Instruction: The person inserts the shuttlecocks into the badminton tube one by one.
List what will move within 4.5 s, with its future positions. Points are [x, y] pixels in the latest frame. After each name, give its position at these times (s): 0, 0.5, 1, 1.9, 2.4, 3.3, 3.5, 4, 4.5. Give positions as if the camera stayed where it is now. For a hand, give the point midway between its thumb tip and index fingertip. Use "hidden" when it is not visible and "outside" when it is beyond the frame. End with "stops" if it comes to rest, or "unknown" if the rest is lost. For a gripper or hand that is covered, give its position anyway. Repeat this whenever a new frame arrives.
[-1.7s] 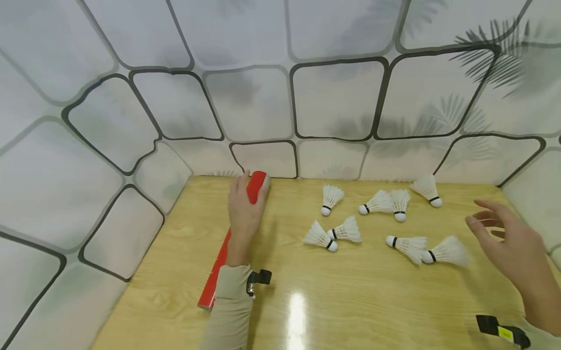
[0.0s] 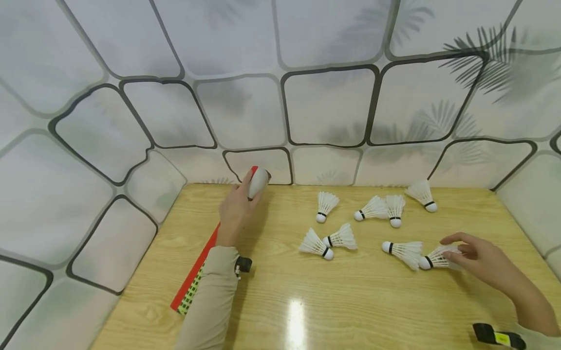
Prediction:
red badminton tube: [216, 240] [207, 231] [212, 222] [227, 218] [241, 221] [255, 227] stops
white feather shuttlecock: [440, 258] [438, 256] [442, 246] [447, 205] [429, 187] [383, 179] [376, 180] [358, 187] [345, 188]
left hand: [257, 181] [257, 175] [261, 179] [267, 190] [281, 196] [303, 207] [305, 208] [308, 209] [310, 209]
right hand: [440, 247] [438, 248] [442, 241] [456, 203] [446, 190] [405, 183] [397, 185] [376, 191] [356, 196]

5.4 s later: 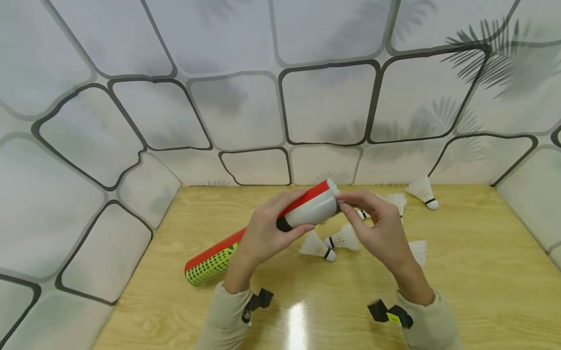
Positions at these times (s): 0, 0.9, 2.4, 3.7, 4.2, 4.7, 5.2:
red badminton tube: [258, 231] [259, 232] [246, 231] [247, 230] [251, 231] [256, 231] [258, 232]
white feather shuttlecock: [335, 190] [336, 192] [322, 188] [323, 189] [328, 190] [333, 192] hidden
white feather shuttlecock: [344, 238] [344, 238] [342, 239] [354, 223] [362, 202] [367, 185] [357, 183]
left hand: [311, 210] [312, 211] [299, 204] [300, 205] [305, 207] [309, 209] [310, 210]
right hand: [340, 205] [340, 206] [340, 229] [351, 218] [367, 202] [378, 193] [369, 191]

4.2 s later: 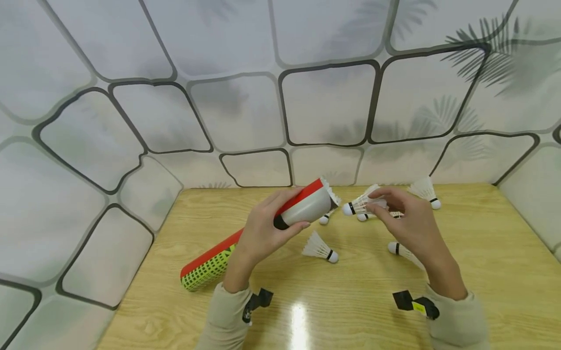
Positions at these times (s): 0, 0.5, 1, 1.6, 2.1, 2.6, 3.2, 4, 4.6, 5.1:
red badminton tube: [252, 232] [257, 233] [260, 234] [262, 234] [263, 234] [261, 234] [256, 233] [230, 237] [214, 240] [211, 240]
white feather shuttlecock: [364, 202] [368, 185] [358, 183] [345, 189] [341, 191] [339, 191] [335, 194] hidden hidden hidden
white feather shuttlecock: [403, 252] [403, 252] [403, 252] [403, 252] [403, 252] [403, 252] [403, 252] [403, 252] [403, 252] [392, 248]
left hand: [306, 207] [310, 210] [312, 211] [314, 212] [316, 214] [316, 214] [311, 211] [286, 201] [269, 196] [267, 195]
right hand: [369, 203] [380, 193] [370, 191] [351, 200] [347, 205] [343, 201] [348, 200] [396, 223] [420, 240] [413, 243]

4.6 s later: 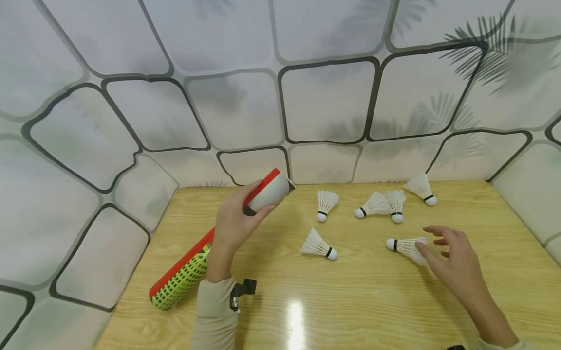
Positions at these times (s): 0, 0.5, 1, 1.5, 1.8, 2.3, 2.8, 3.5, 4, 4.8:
red badminton tube: [213, 239] [211, 240] [212, 239] [216, 238] [221, 237] [225, 236] [236, 233] [250, 234] [256, 235] [260, 236]
white feather shuttlecock: [408, 248] [404, 245] [407, 237] [399, 222] [395, 211] [389, 194] [381, 181] [371, 185] [370, 192] [358, 194]
left hand: [268, 194] [266, 194] [267, 194] [271, 195] [276, 197] [281, 198] [290, 201] [304, 206] [310, 209] [315, 212]
right hand: [419, 236] [411, 240] [413, 234] [410, 221] [409, 210] [398, 197] [390, 185] [377, 188] [361, 193] [345, 201]

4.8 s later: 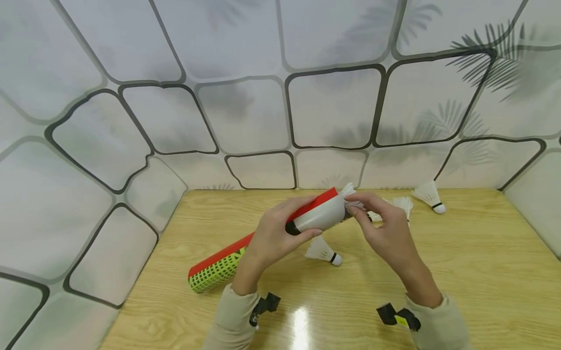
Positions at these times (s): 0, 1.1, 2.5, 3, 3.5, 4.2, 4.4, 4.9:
red badminton tube: [263, 238] [263, 238] [215, 243] [215, 243] [218, 242] [226, 242] [229, 240] [241, 239]
white feather shuttlecock: [323, 251] [323, 251] [318, 253] [327, 252] [341, 256] [348, 227] [351, 222] [362, 205]
left hand: [318, 216] [318, 215] [270, 201] [270, 201] [274, 202] [283, 204] [286, 204] [298, 208]
right hand: [348, 205] [343, 203] [320, 247] [323, 240] [332, 246] [346, 227] [351, 222] [365, 207]

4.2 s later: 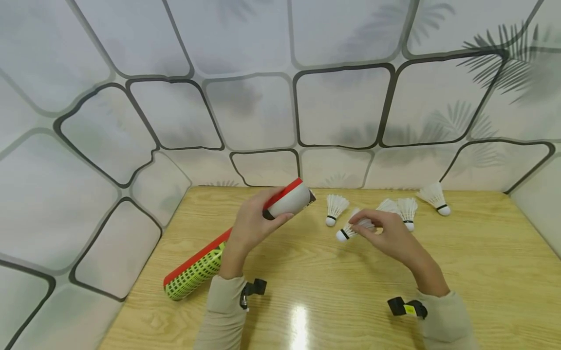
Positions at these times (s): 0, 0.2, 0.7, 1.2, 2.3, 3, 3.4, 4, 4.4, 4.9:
red badminton tube: [231, 238] [233, 237] [246, 236] [253, 235] [266, 235] [269, 237] stops
white feather shuttlecock: [353, 227] [356, 222] [368, 205] [383, 194] [370, 196] [363, 199] [358, 200] [355, 202] hidden hidden
left hand: [288, 202] [291, 202] [303, 206] [311, 209] [321, 214] [326, 217] [327, 217] unknown
right hand: [351, 226] [356, 222] [371, 207] [388, 197] [377, 200] [363, 207] [360, 209] [355, 209] stops

